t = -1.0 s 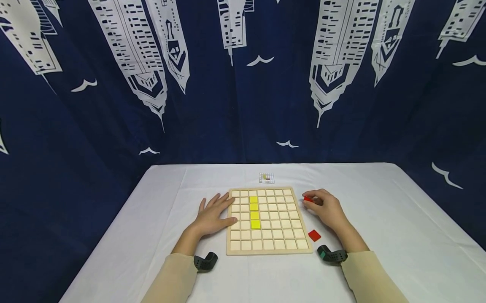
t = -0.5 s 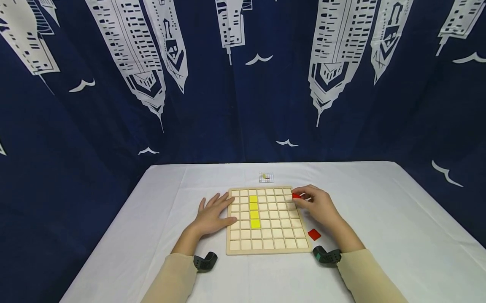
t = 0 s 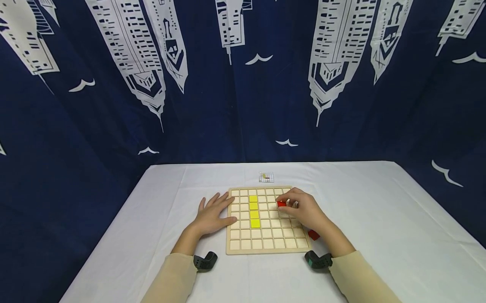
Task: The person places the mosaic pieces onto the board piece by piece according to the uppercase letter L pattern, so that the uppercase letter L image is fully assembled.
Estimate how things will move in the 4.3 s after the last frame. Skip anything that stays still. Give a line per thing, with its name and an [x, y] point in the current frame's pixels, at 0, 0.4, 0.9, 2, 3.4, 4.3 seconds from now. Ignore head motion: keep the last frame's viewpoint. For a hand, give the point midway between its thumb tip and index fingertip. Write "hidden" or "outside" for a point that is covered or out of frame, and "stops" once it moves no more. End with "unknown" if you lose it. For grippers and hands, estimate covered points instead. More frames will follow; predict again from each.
red square tile: [282, 204] [272, 214] [268, 218] [265, 222] stops
right hand: [282, 205] [273, 216] [269, 221] [267, 222] [298, 218] [307, 228]

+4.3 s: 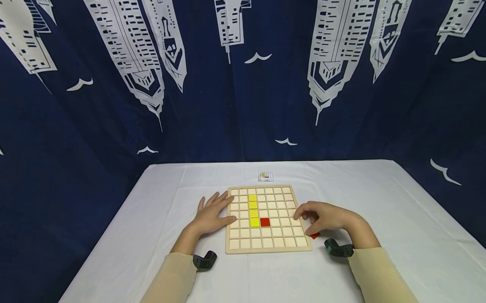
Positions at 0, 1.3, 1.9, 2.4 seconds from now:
red square tile: [314, 235] [309, 223] [294, 218] [286, 219]
right hand: [307, 227] [314, 224] [299, 220] [291, 220]

